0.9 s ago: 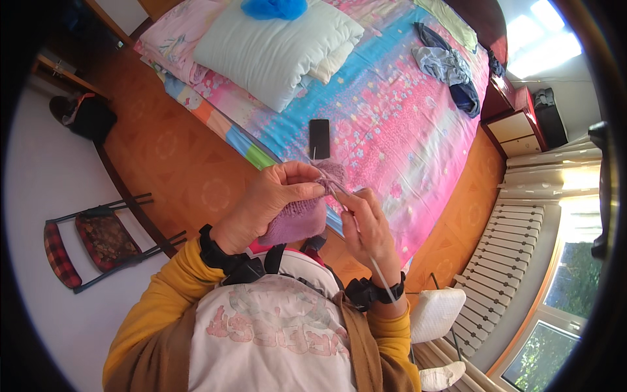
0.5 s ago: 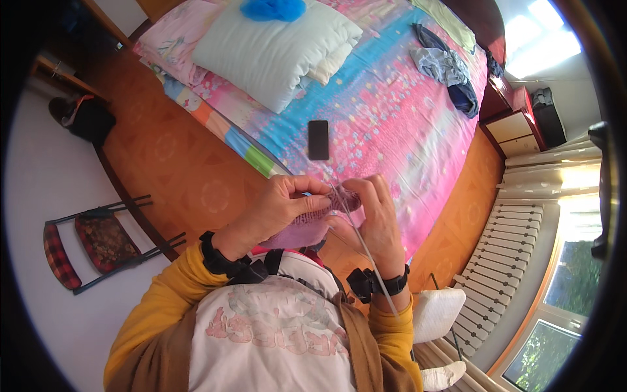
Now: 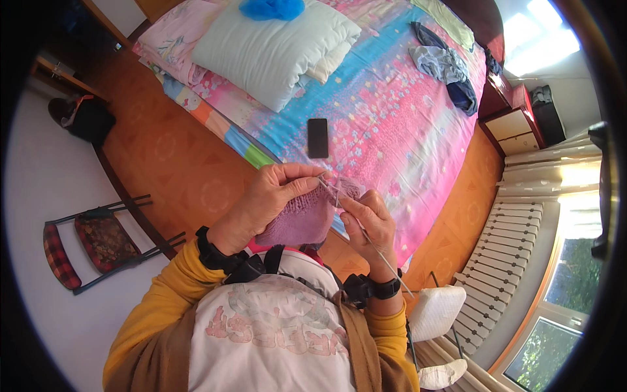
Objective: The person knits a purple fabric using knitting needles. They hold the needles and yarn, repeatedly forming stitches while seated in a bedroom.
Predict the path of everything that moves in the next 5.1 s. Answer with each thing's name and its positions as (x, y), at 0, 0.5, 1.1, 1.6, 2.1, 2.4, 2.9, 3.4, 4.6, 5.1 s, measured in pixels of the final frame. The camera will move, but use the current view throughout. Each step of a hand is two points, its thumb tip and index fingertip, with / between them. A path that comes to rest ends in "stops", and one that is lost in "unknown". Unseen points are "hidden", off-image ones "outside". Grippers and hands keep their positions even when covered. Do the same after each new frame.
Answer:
purple knitted fabric on needles: (304, 216) (306, 219) (303, 200) (303, 207) (297, 205) (297, 215) (312, 217) (298, 211) (305, 211) (309, 212)
long metal knitting needle: (370, 243) (359, 244) (360, 240) (359, 237) (370, 228) (388, 225) (362, 252) (377, 231) (374, 238) (368, 241)
left hand: (317, 183)/(328, 176) (317, 185)/(324, 185) (312, 175)/(318, 168) (320, 187)/(326, 189) (311, 180)/(321, 173) (314, 196)/(324, 195) (325, 206)/(332, 202) (312, 180)/(323, 186) (316, 179)/(327, 174) (324, 189)/(328, 189)
right hand: (339, 213)/(341, 196) (329, 205)/(342, 186) (337, 205)/(339, 191) (325, 214)/(343, 187) (344, 209)/(345, 194) (355, 213)/(350, 201) (321, 221)/(335, 183) (347, 214)/(338, 194) (343, 209)/(339, 191) (327, 204)/(345, 186)

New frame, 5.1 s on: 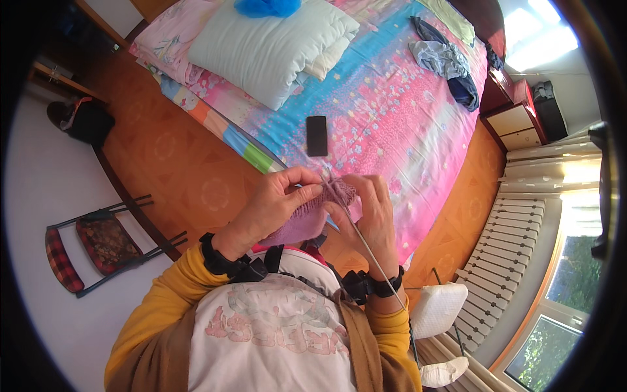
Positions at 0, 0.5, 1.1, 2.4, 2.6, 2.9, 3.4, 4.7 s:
purple knitted fabric on needles: (306, 216) (303, 208) (312, 207) (321, 214) (321, 231) (297, 229) (327, 213) (302, 223)
long metal knitting needle: (365, 244) (369, 239) (357, 267) (371, 305) (371, 306) (363, 261) (364, 264) (367, 254)
left hand: (321, 192)/(325, 192) (310, 182)/(318, 174) (326, 206)/(331, 207) (292, 267)/(303, 261) (294, 276)/(302, 275) (310, 210)/(322, 207) (326, 219)/(332, 214) (317, 203)/(328, 199)
right hand: (324, 207)/(342, 188) (341, 212)/(340, 190) (313, 231)/(331, 192) (323, 283)/(325, 280) (324, 289)/(329, 289) (330, 240)/(338, 220) (322, 233)/(341, 196) (336, 230)/(348, 204)

